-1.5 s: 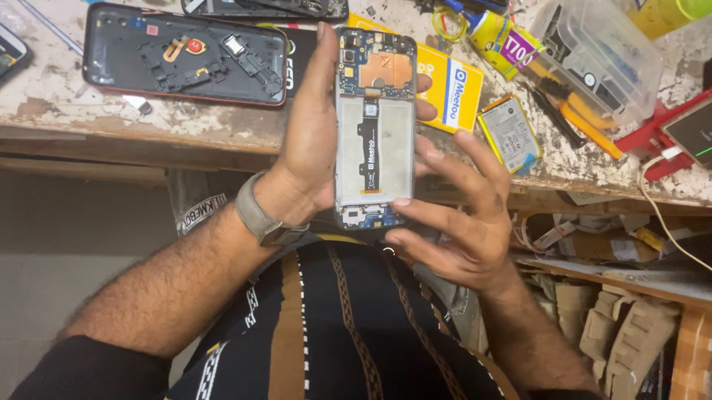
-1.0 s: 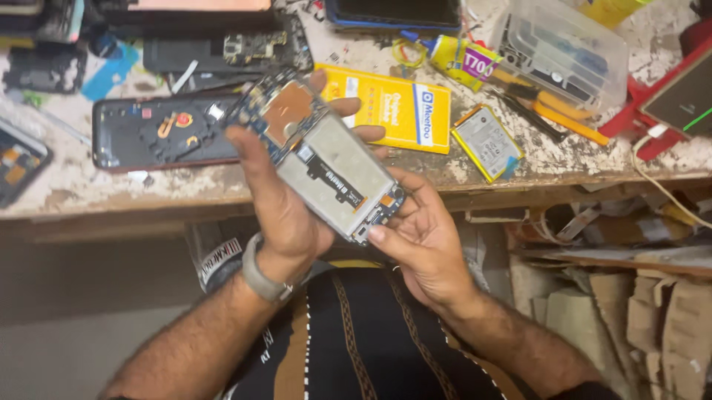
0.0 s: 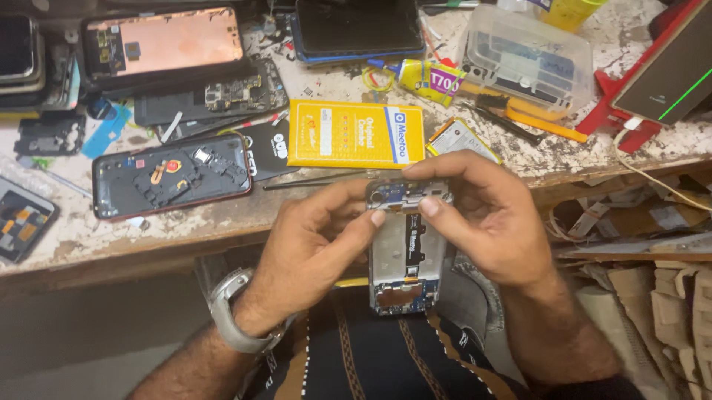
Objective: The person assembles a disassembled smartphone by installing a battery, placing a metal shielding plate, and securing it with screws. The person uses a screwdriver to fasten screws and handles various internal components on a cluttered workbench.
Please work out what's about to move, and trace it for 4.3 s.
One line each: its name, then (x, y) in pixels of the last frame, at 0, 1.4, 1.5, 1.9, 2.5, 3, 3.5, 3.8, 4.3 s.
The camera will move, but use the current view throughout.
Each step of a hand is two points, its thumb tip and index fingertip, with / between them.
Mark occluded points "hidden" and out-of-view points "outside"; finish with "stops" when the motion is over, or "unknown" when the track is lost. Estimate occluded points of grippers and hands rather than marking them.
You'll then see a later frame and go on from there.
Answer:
open smartphone chassis: (407, 247) (392, 227) (393, 228) (401, 224) (397, 218) (394, 226) (388, 229) (365, 199) (365, 203)
left hand: (379, 219)/(387, 185) (378, 224)/(383, 184) (379, 223)/(384, 184) (381, 227)/(388, 188) (376, 241)/(385, 196) (373, 223)/(380, 185) (368, 229)/(374, 189) (328, 187)/(333, 161) (302, 238)/(311, 193)
right hand: (424, 205)/(413, 174) (405, 202)/(426, 184) (406, 203)/(436, 174) (410, 208)/(425, 171) (409, 215)/(409, 188) (408, 210)/(408, 177) (394, 208)/(395, 187) (392, 202)/(399, 129) (420, 184)/(426, 107)

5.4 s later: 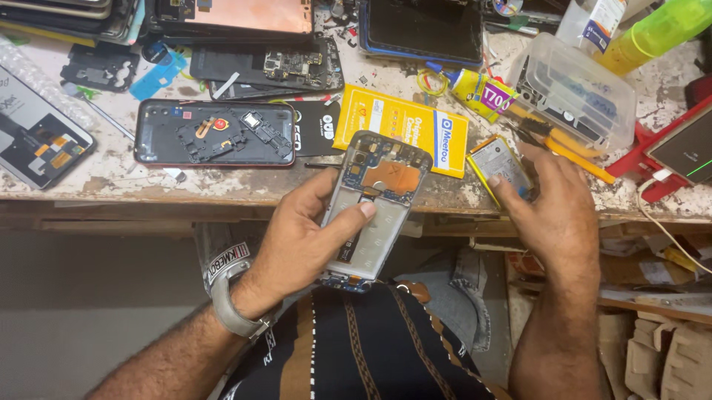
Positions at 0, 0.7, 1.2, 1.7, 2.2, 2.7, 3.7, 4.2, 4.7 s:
open smartphone chassis: (373, 211) (371, 203) (370, 202) (376, 202) (394, 202) (392, 201) (389, 207) (402, 213) (403, 213)
yellow-edged phone battery: (500, 170) (545, 168) (486, 233) (418, 252) (400, 229) (398, 224) (390, 226) (397, 232) (397, 233)
left hand: (369, 211)/(376, 189) (362, 196)/(371, 178) (360, 191)/(370, 179) (366, 190)/(379, 172) (384, 221)/(388, 183) (386, 223)/(389, 183) (381, 222)/(387, 191) (391, 233)/(392, 206) (396, 234)/(393, 209)
right hand: (491, 185)/(525, 148) (549, 168)/(563, 149) (505, 241)/(513, 207) (434, 261)/(448, 215) (413, 239)/(439, 187) (408, 236)/(430, 197) (411, 227)/(419, 201) (435, 201)/(439, 180) (429, 197)/(437, 177)

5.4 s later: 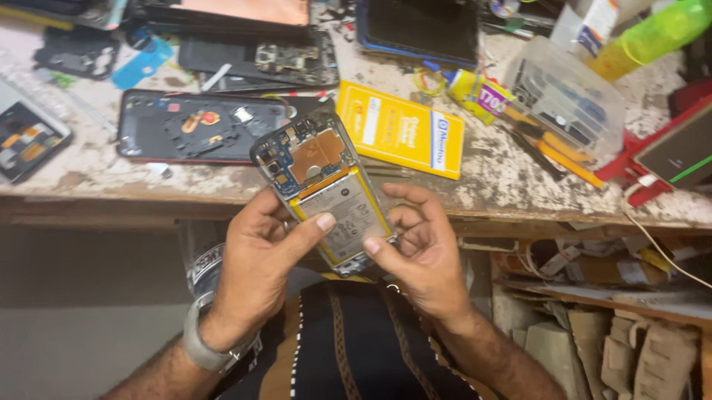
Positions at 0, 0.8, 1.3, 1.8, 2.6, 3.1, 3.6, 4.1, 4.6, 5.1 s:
open smartphone chassis: (324, 192) (205, 232) (124, 212) (130, 214) (125, 208) (156, 176) (205, 170) (209, 167) (201, 161) (219, 168)
yellow-edged phone battery: (342, 218) (227, 245) (156, 224) (160, 225) (154, 221) (182, 190) (223, 184) (230, 182) (222, 178) (239, 186)
small black loudspeaker module: (257, 123) (257, 123) (251, 117) (265, 98) (265, 88) (294, 144) (329, 210) (334, 201) (340, 198) (302, 243)
left hand: (324, 222)/(322, 187) (216, 256)/(192, 213) (147, 233)/(107, 199) (150, 236)/(115, 204) (141, 231)/(105, 197) (180, 215)/(128, 143) (218, 206)/(185, 133) (227, 205)/(194, 132) (220, 202)/(183, 124) (237, 206)/(202, 127)
right hand: (370, 242)/(386, 186) (277, 259)/(280, 207) (235, 136)/(253, 111) (251, 114)/(245, 86) (253, 99)/(256, 96) (290, 124)/(271, 92) (320, 209)/(303, 189) (331, 222)/(283, 219) (344, 229)/(292, 222) (302, 248)/(270, 233)

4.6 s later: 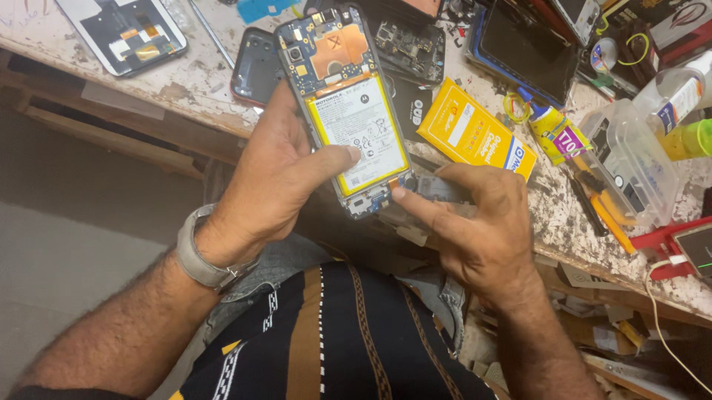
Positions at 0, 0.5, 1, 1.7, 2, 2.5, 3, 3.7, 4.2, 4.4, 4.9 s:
open smartphone chassis: (346, 111) (355, 123) (363, 124) (367, 125) (367, 127) (368, 121) (364, 115) (360, 118) (348, 124) (306, 127) (225, 159)
yellow-edged phone battery: (358, 134) (367, 147) (373, 148) (378, 153) (378, 156) (378, 149) (376, 148) (374, 154) (359, 154) (320, 160) (238, 181)
small black loudspeaker module: (436, 189) (393, 219) (373, 214) (392, 215) (391, 217) (394, 206) (398, 204) (398, 206) (386, 207) (352, 214) (267, 236)
left hand: (352, 156)/(339, 70) (360, 165)/(351, 79) (365, 168)/(358, 82) (371, 173)/(361, 86) (375, 174)/(368, 92) (375, 214)/(362, 106) (377, 212)/(355, 105) (381, 214)/(363, 114) (366, 214)/(343, 115) (328, 214)/(302, 126) (244, 189)/(209, 130)
right hand: (436, 218)/(403, 198) (402, 224)/(396, 201) (387, 229)/(375, 217) (411, 219)/(435, 166) (406, 214)/(417, 172) (418, 211)/(421, 168) (422, 202)/(427, 155) (423, 200)/(444, 167) (399, 213)/(420, 162) (370, 219)/(388, 169) (347, 182)/(360, 130)

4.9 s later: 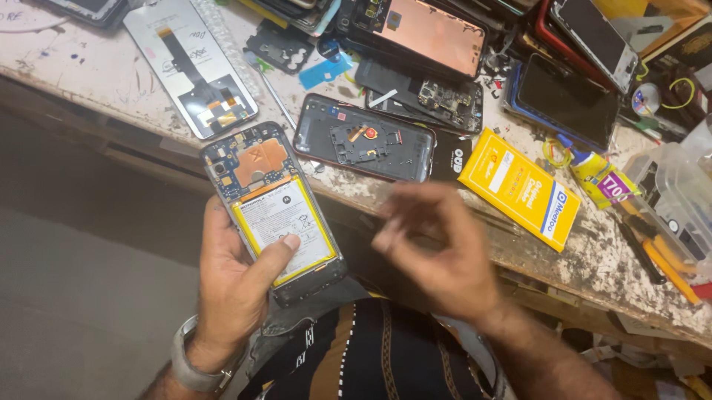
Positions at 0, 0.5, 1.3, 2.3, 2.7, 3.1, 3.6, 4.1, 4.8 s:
open smartphone chassis: (274, 213) (278, 227) (299, 232) (344, 252) (343, 254) stops
yellow-edged phone battery: (284, 232) (287, 243) (300, 254) (341, 274) (341, 278) (341, 278) (340, 278) stops
small black loudspeaker module: (308, 283) (301, 298) (297, 307) (331, 321) stops
round red fingerprint sensor with flex cable: (370, 132) (346, 132) (364, 125) (349, 226) (347, 231) (345, 233) stops
left hand: (289, 240)/(261, 188) (292, 240)/(270, 193) (299, 236)/(296, 202) (328, 235)/(345, 227) (333, 233)/(343, 229) (328, 234)/(343, 223) (332, 237)/(343, 220) (324, 237)/(341, 213) (331, 238)/(341, 215)
right hand: (382, 234)/(394, 187) (355, 140)/(357, 121) (370, 127)/(377, 118) (370, 228)/(378, 216) (368, 234)/(379, 223) (361, 240)/(368, 225) (360, 243)/(372, 229) (359, 244)/(368, 229) (357, 246)/(366, 228)

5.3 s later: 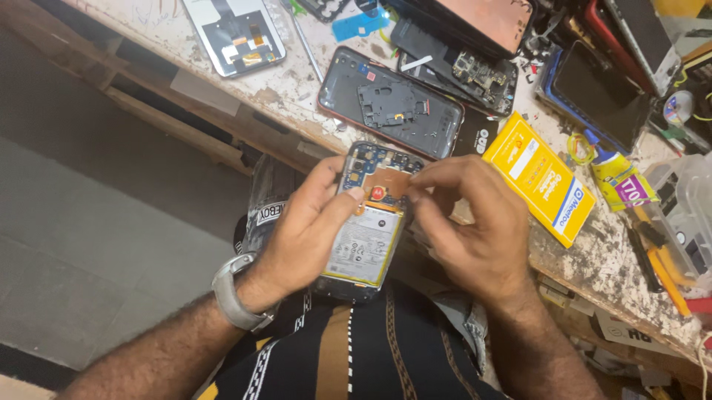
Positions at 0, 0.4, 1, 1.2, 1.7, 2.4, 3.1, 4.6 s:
open smartphone chassis: (368, 221) (351, 218) (337, 214) (337, 216) (337, 216) (338, 216) (341, 215) (371, 219)
yellow-edged phone battery: (363, 246) (347, 238) (332, 233) (332, 235) (333, 234) (333, 234) (338, 233) (367, 242)
small black loudspeaker module: (348, 290) (334, 285) (322, 282) (320, 285) (321, 284) (322, 283) (325, 283) (352, 290)
round red fingerprint sensor with flex cable: (377, 193) (360, 186) (345, 180) (344, 182) (345, 181) (347, 182) (350, 182) (389, 195)
black motherboard cover plate: (386, 104) (386, 104) (381, 96) (380, 87) (382, 97) (384, 80) (415, 49) (391, 176)
left hand: (356, 193)/(370, 170) (345, 205)/(349, 166) (330, 202)/(332, 160) (330, 205)/(332, 161) (331, 204)/(333, 160) (333, 207)/(335, 161) (338, 206)/(339, 160) (373, 215)/(376, 167)
right hand: (422, 193)/(424, 181) (441, 137)/(445, 117) (403, 121)/(392, 91) (407, 99)/(402, 83) (407, 96)/(400, 70) (407, 81)/(405, 68) (440, 29)/(434, 20) (414, 171)/(409, 147)

